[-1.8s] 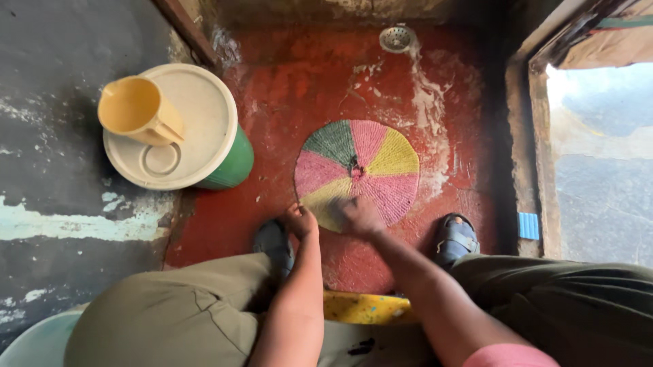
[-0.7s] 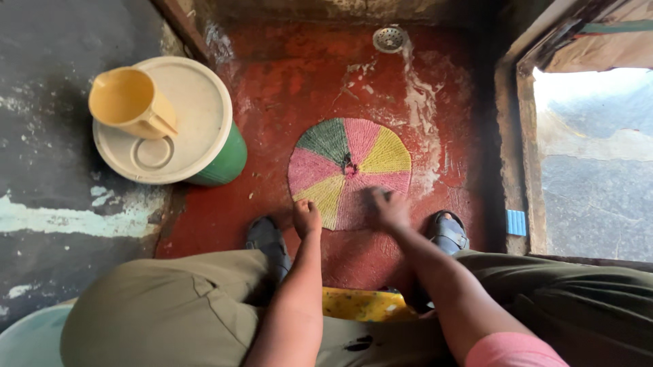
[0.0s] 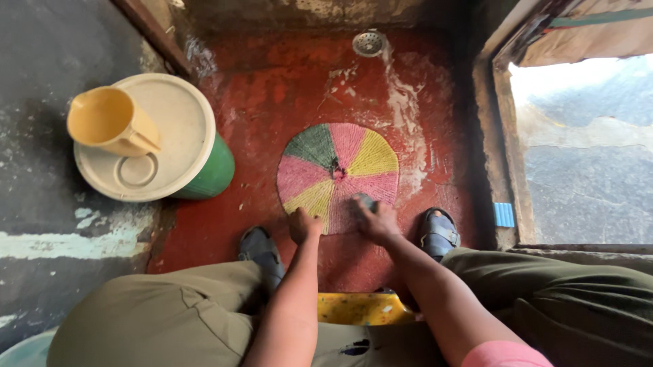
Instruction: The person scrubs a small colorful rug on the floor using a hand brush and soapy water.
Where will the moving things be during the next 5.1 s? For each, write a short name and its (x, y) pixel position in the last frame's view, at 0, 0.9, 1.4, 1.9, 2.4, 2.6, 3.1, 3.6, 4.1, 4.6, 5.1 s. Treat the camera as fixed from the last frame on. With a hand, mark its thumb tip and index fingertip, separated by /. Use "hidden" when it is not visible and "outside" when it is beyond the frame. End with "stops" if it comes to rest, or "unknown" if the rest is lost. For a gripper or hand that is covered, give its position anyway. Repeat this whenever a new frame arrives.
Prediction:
round multicolored woven rug: (339, 176) (339, 176) (339, 176) (339, 176) (339, 176) (339, 176) (339, 176) (338, 184) (339, 176) (359, 126) (348, 169)
oval hand scrub brush: (365, 205) (417, 185) (342, 187) (335, 167) (385, 149) (421, 156) (391, 184) (379, 209) (383, 181) (461, 101) (432, 124)
left hand: (317, 215)/(305, 212) (332, 226)/(310, 209) (323, 218)/(309, 198) (326, 228)/(313, 203) (327, 229)/(312, 207) (327, 223)/(314, 205) (322, 230)/(303, 217) (302, 213)/(292, 224) (302, 189)/(307, 201) (301, 103)/(308, 118) (298, 111)/(298, 107)
right hand: (360, 221)/(355, 199) (398, 189)/(408, 170) (343, 199)/(340, 182) (330, 166)/(340, 168) (367, 157)/(376, 142) (410, 152)/(430, 152) (394, 169)/(390, 181) (389, 190)/(383, 202) (399, 161)/(384, 171) (484, 91)/(461, 84) (455, 113)/(432, 108)

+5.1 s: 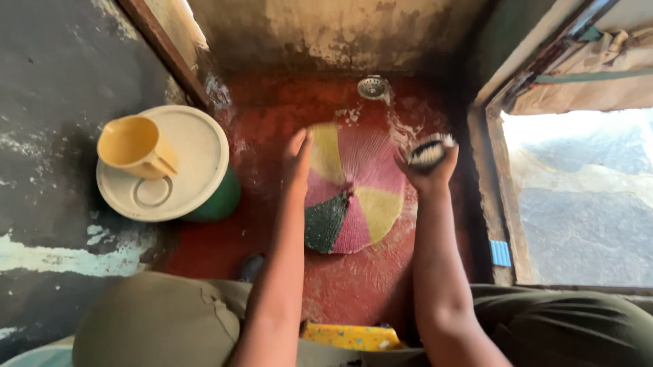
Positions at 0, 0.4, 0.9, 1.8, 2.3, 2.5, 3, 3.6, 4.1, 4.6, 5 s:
oval hand scrub brush: (428, 153) (390, 212) (377, 224) (384, 227) (393, 232) (407, 201) (342, 221) (344, 224) (358, 218) (359, 217) (348, 233)
left hand: (307, 135)/(307, 131) (309, 204)/(306, 213) (320, 226)/(316, 238) (319, 233)/(311, 230) (312, 245)/(310, 243) (323, 238)/(314, 224) (326, 240)/(318, 222) stops
right hand: (449, 145)/(428, 139) (400, 190)/(397, 197) (381, 204)/(376, 208) (389, 209)/(383, 212) (395, 213)/(400, 227) (392, 199)/(418, 197) (343, 230)/(338, 217) (346, 227)/(350, 221) (355, 228)/(354, 213) (355, 225)/(352, 209) (357, 223)/(364, 206)

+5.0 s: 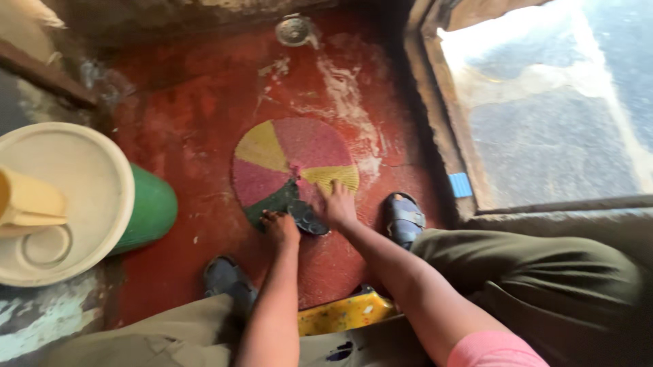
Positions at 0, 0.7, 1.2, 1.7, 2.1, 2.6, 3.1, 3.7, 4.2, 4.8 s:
oval hand scrub brush: (307, 218) (327, 202) (475, 184) (468, 192) (471, 188) (468, 179) (460, 162) (362, 127) (299, 221) (303, 228)
left hand: (288, 221)/(277, 213) (310, 227)/(288, 208) (355, 217)/(333, 199) (352, 212)/(330, 196) (347, 211)/(327, 196) (333, 212)/(311, 197) (331, 212)/(309, 197) (310, 215)/(280, 202) (287, 223)/(269, 209) (278, 218)/(270, 213)
right hand: (314, 205)/(317, 183) (332, 217)/(322, 196) (452, 181)/(480, 177) (447, 193)/(477, 189) (453, 188)/(484, 186) (448, 179)/(480, 177) (446, 159)/(470, 158) (385, 118)/(350, 111) (307, 225)/(295, 212) (313, 232)/(297, 219)

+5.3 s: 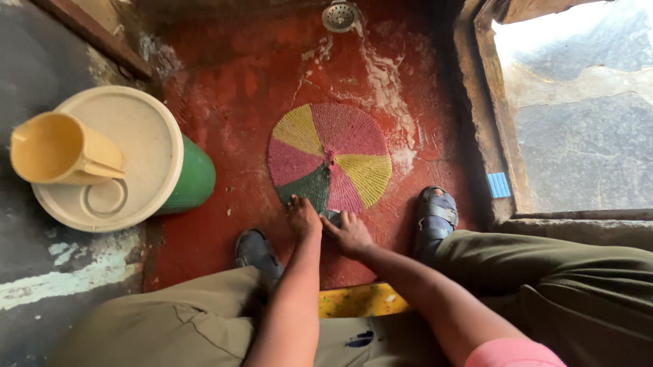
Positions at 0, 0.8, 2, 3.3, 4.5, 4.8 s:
oval hand scrub brush: (334, 219) (357, 182) (330, 177) (331, 201) (335, 206) (392, 176)
left hand: (309, 204)/(301, 195) (317, 216)/(299, 196) (317, 212)/(302, 198) (321, 221)/(303, 198) (317, 204)/(303, 197) (330, 220)/(312, 207)
right hand: (340, 224)/(328, 211) (357, 194)/(351, 178) (326, 180)/(331, 171) (333, 211)/(328, 190) (338, 210)/(327, 190) (377, 185)/(383, 162)

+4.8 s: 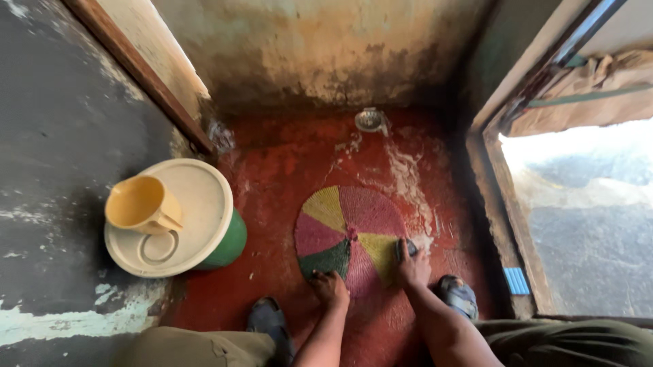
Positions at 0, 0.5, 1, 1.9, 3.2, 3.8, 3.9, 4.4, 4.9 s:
oval hand scrub brush: (407, 251) (391, 259) (373, 261) (382, 236) (393, 230) (402, 217) (378, 221) (395, 213) (301, 247)
left hand: (344, 289)/(328, 273) (331, 278)/(325, 275) (331, 276)/(328, 273) (338, 277)/(334, 276) (337, 276)/(333, 275) (336, 278)/(332, 276) (337, 279)/(333, 277) (337, 283)/(332, 278) (339, 284)/(333, 276)
right hand: (393, 258)/(399, 236) (382, 277)/(383, 252) (372, 271)/(376, 253) (386, 238)/(393, 239) (386, 239)/(391, 220) (392, 224)/(397, 208) (370, 231)/(377, 216) (387, 214)/(397, 210) (306, 253)/(299, 239)

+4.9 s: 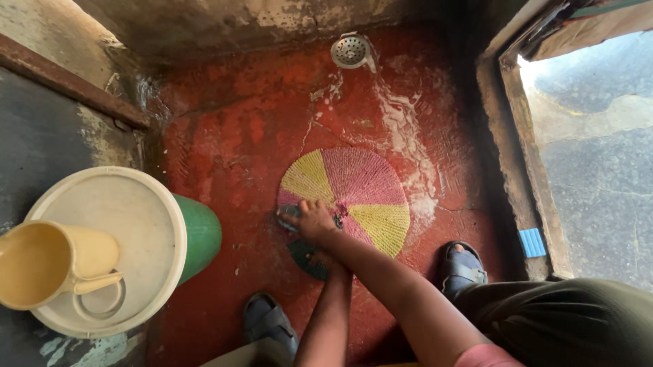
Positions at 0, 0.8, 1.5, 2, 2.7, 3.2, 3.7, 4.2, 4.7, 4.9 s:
oval hand scrub brush: (291, 217) (338, 229) (343, 249) (355, 242) (381, 223) (406, 229) (351, 260) (356, 250) (408, 222) (349, 261)
left hand: (338, 245)/(330, 236) (335, 253)/(324, 240) (326, 248)/(325, 243) (332, 249)/(326, 240) (336, 251)/(325, 239) (334, 250)/(324, 238) (333, 251)/(323, 239) (336, 250)/(326, 238) (342, 256)/(327, 240) (333, 258)/(326, 241)
right hand: (298, 223)/(287, 209) (340, 240)/(335, 218) (353, 259)/(341, 236) (357, 247)/(353, 229) (379, 232)/(380, 213) (394, 242)/(402, 216) (358, 270)/(356, 247) (358, 260)/(359, 238) (394, 235)/(407, 210) (351, 272)/(348, 254)

